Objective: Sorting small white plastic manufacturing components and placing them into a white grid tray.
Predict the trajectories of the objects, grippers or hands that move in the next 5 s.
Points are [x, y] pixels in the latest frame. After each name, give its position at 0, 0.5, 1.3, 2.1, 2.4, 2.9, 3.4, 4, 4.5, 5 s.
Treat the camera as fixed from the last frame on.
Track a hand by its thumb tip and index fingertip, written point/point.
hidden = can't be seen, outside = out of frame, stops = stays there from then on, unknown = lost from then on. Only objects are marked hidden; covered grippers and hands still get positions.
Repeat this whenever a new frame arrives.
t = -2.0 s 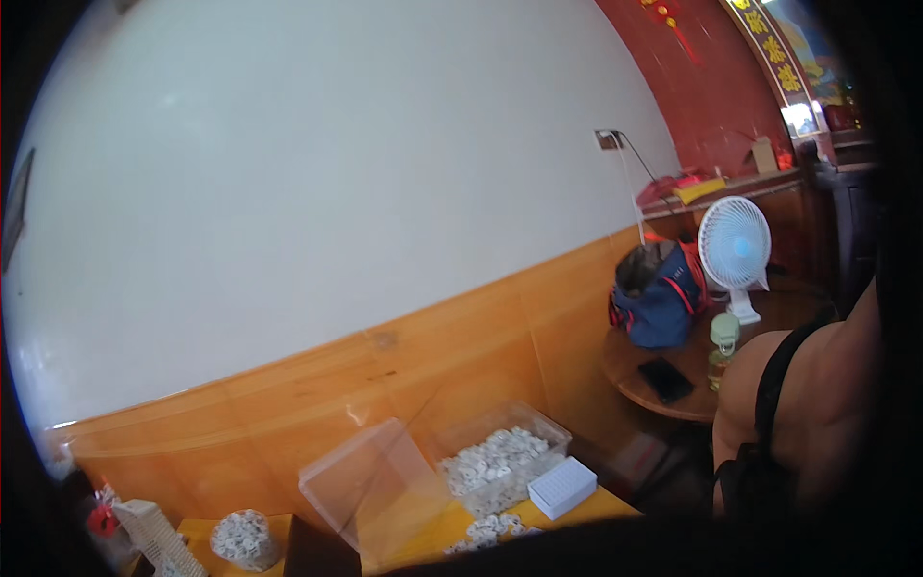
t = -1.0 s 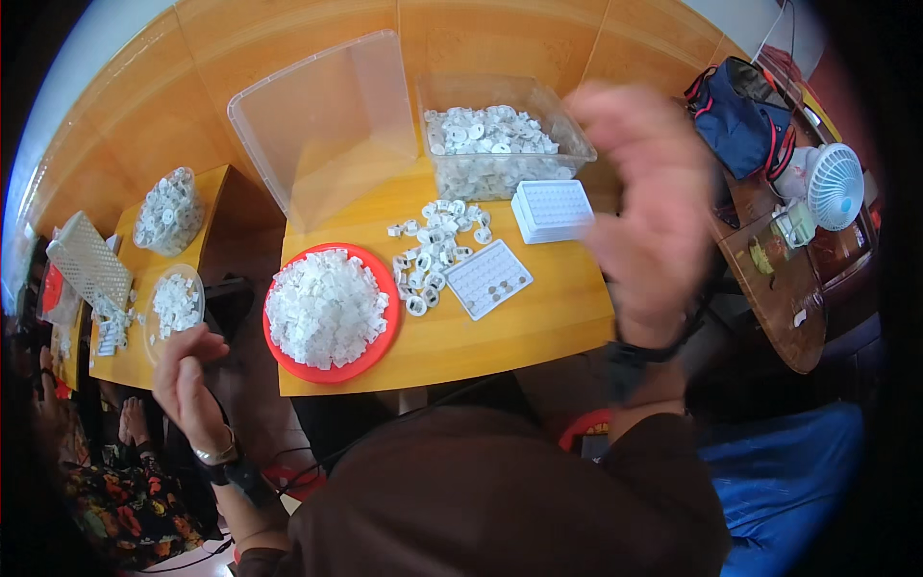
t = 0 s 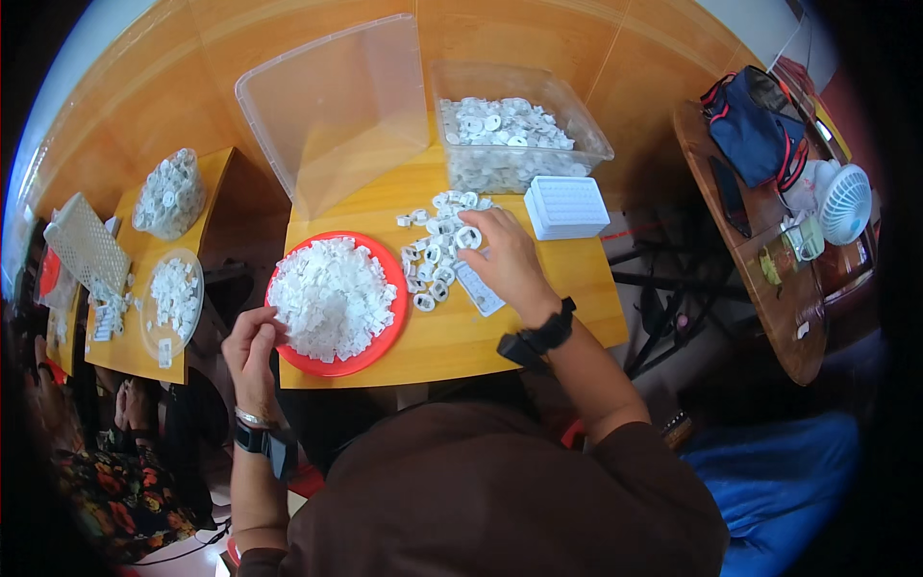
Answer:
round white plastic housing: [467, 238] [398, 335] [388, 351] [379, 341] [378, 345] [387, 354] [399, 360] [369, 359] [373, 357] [381, 357]
left hand: [267, 325]/[275, 316] [371, 327]/[405, 315] [366, 338]/[381, 325] [358, 345]/[370, 332] [356, 348]/[369, 335] [365, 348]/[379, 340] [382, 354]/[394, 348] [349, 349]/[363, 347] [351, 346]/[369, 348] [360, 348]/[378, 347]
right hand: [467, 249]/[468, 220] [407, 352]/[386, 312] [397, 365]/[374, 327] [507, 283]/[512, 284] [478, 279]/[480, 278] [406, 350]/[404, 347] [404, 358]/[416, 353] [520, 266]/[521, 263] [511, 291]/[516, 290] [459, 305]/[460, 302]

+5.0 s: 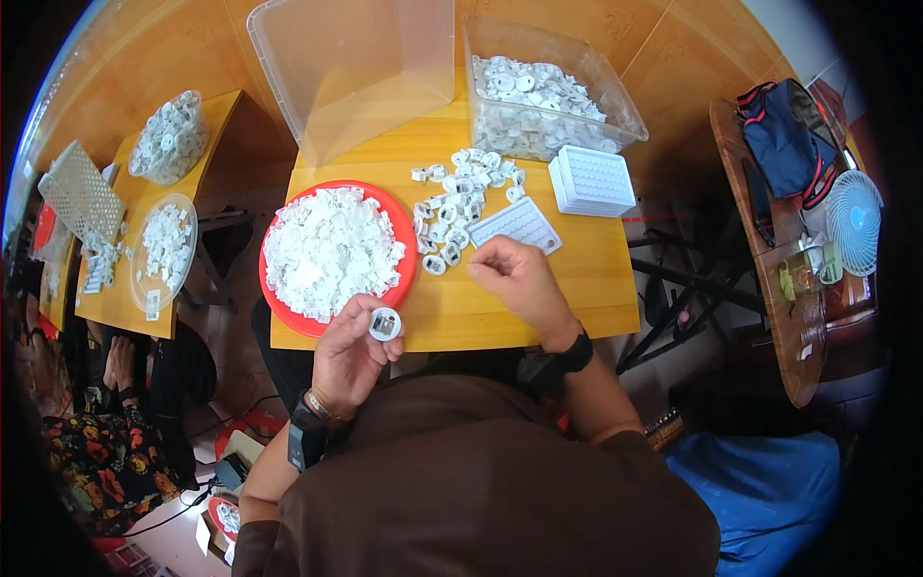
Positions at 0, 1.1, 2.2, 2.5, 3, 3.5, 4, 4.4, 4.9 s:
round white plastic housing: [384, 323] [381, 316] [389, 317] [389, 319] [390, 325] [397, 334] [392, 329] [388, 340] [342, 321]
left hand: [361, 311]/[381, 311] [361, 309]/[374, 303] [374, 311]/[384, 306] [375, 310]/[386, 307] [370, 309]/[387, 310] [377, 324]/[393, 325] [373, 316]/[388, 319] [372, 326]/[384, 326] [325, 314]/[343, 317]
right hand: [473, 272]/[474, 269] [398, 310]/[398, 307] [398, 316]/[402, 312] [396, 316]/[400, 314] [396, 321]/[406, 321] [401, 332]/[410, 331] [398, 325]/[404, 327] [392, 334]/[401, 333] [386, 280]/[390, 271]

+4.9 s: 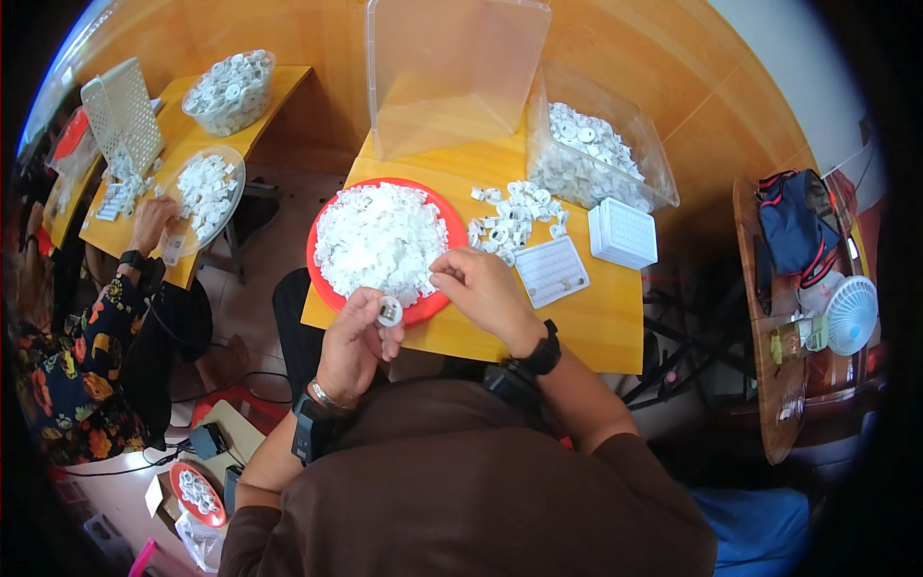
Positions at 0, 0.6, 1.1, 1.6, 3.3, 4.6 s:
small white plastic cover: hidden [422, 265] [418, 282] [409, 299] [409, 299] [402, 315]
left hand: [373, 300]/[388, 307] [355, 300]/[369, 305] [366, 300]/[384, 306] [373, 303]/[395, 306] [373, 299]/[395, 303] [383, 304]/[395, 304]
right hand: [435, 282]/[438, 275] [421, 272]/[421, 263] [417, 282]/[413, 276] [414, 307]/[404, 295] [416, 304]/[416, 299] [414, 314]/[418, 311]

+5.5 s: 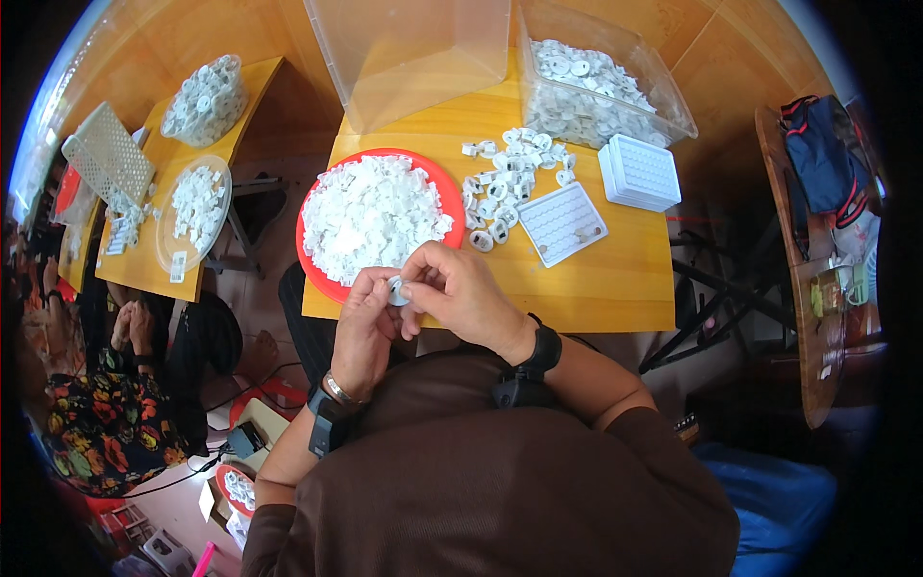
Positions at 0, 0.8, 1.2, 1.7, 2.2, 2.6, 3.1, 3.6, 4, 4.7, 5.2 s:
round white plastic housing: [398, 291] [398, 283] [396, 281] [406, 279] [415, 284] [412, 285] [409, 282] [406, 279] [401, 279] [394, 283] [403, 281]
left hand: [382, 283]/[397, 277] [397, 288]/[399, 270] [394, 289]/[398, 266] [395, 299]/[401, 264] [402, 305]/[416, 266] [398, 305]/[411, 267] [400, 311]/[416, 275] [396, 293]/[404, 268] [396, 289]/[399, 270] [385, 286]/[391, 276] [401, 290]/[403, 275]

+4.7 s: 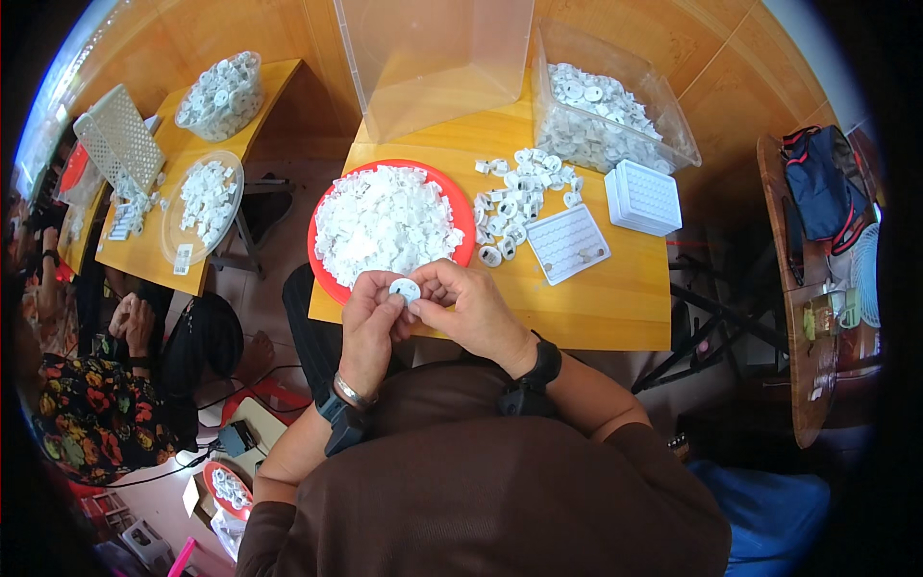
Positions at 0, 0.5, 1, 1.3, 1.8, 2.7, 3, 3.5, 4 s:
round white plastic housing: [404, 291] [412, 290] [402, 292] [410, 288] [526, 149] [503, 209] [535, 212] [631, 81] hidden
left hand: [395, 293]/[401, 284] [410, 299]/[413, 284] [395, 303]/[398, 285] [401, 304]/[404, 282] [399, 305]/[405, 279] [493, 212]/[505, 198] [516, 219]/[533, 213] [516, 218]/[508, 168] [398, 253]/[409, 237]
right hand: [415, 301]/[416, 289] [422, 289]/[425, 287] [406, 297]/[409, 287] [412, 285]/[418, 282] [538, 153]/[534, 152] [533, 214]/[534, 207] [561, 227]/[565, 221] [639, 99]/[634, 92] [573, 185]/[571, 184]

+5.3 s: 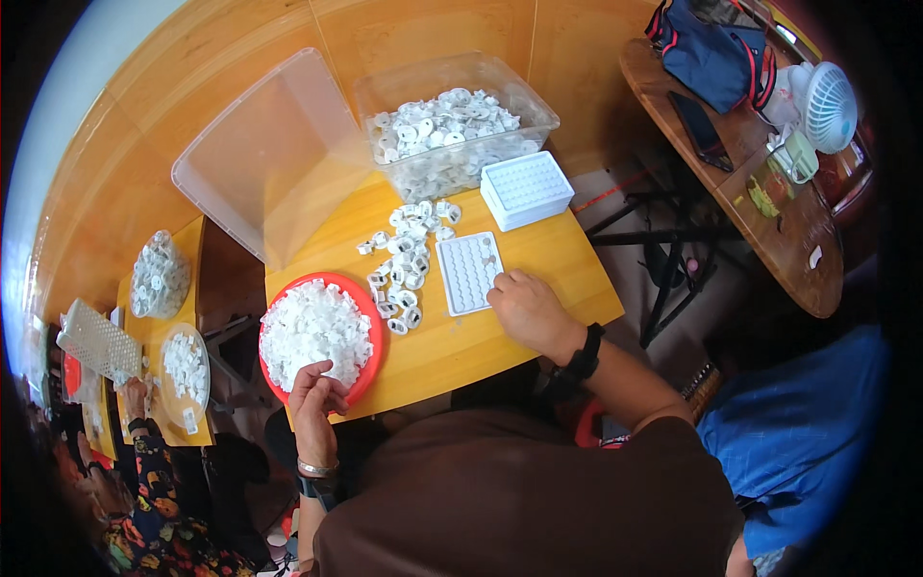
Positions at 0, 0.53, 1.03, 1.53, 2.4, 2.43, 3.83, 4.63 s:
round white plastic housing: hidden [436, 223] [415, 238] [371, 347] [386, 364] [386, 365] [363, 374] [357, 389]
left hand: [321, 380]/[329, 366] [318, 390]/[326, 376] [317, 380]/[327, 362] [368, 345]/[371, 337] [365, 359]/[376, 351] [365, 361]/[377, 352] [342, 375]/[360, 369] [332, 389]/[354, 375]
right hand: [501, 305]/[500, 305] [443, 229]/[450, 226] [427, 231]/[424, 230] [382, 334]/[374, 337] [389, 351]/[390, 351] [388, 353]/[389, 354] [488, 250]/[489, 249] [380, 384]/[378, 378]

